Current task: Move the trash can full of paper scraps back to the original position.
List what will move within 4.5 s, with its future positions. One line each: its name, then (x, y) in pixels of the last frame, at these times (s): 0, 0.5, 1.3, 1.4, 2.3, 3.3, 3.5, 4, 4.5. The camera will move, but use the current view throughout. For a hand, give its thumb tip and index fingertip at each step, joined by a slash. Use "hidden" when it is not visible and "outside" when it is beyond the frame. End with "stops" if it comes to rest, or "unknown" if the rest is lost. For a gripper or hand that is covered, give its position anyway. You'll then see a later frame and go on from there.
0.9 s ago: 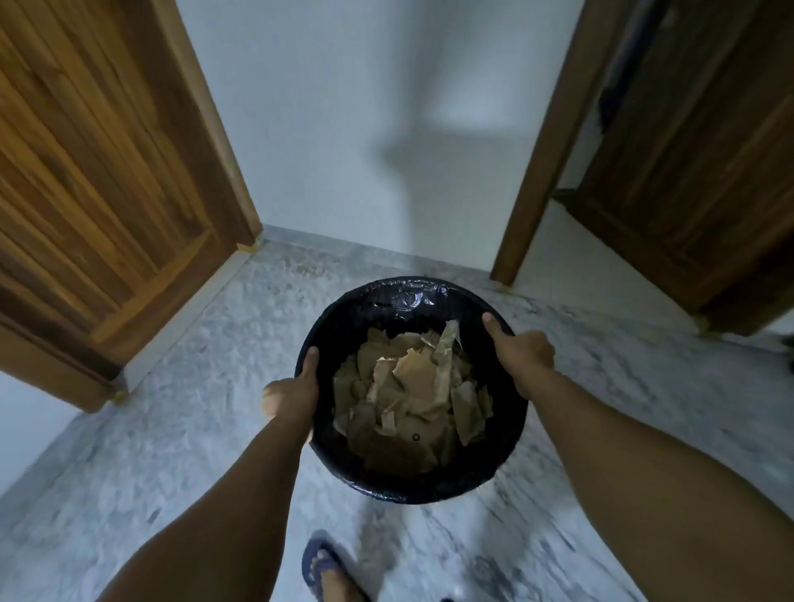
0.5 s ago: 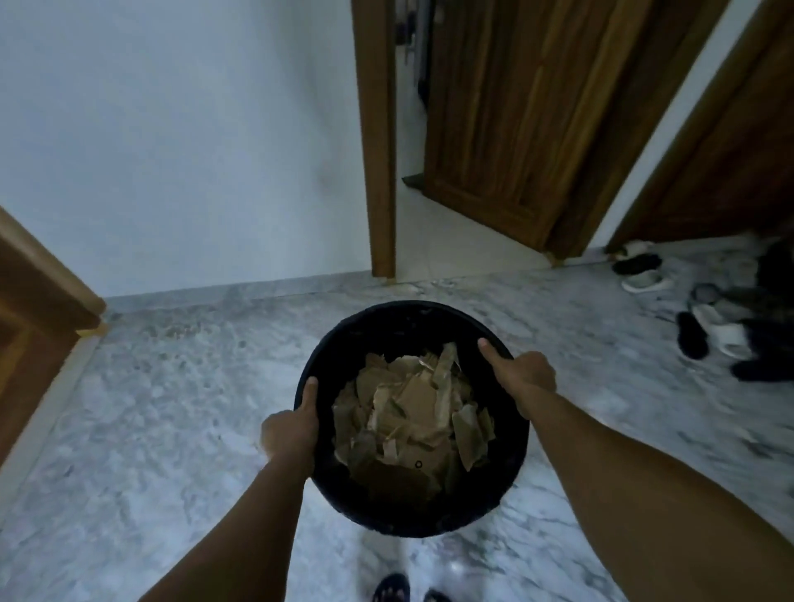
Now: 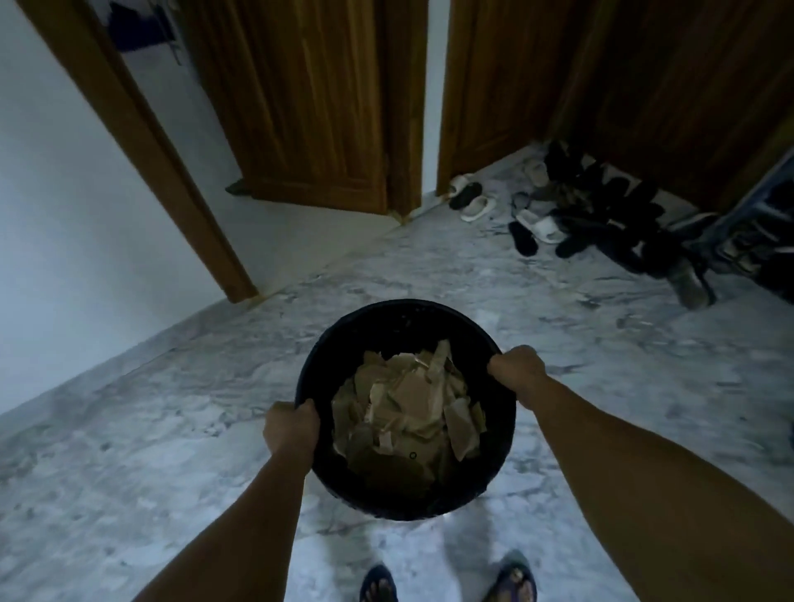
black trash can with paper scraps: (407, 410) (599, 381) outside outside outside outside outside outside outside
left hand: (309, 405)/(310, 424) (509, 352)/(507, 370) (738, 331)/(722, 345) (760, 332)/(744, 344) outside outside outside outside outside
right hand: (496, 369)/(509, 364) (705, 382)/(731, 382) outside outside outside outside outside outside outside

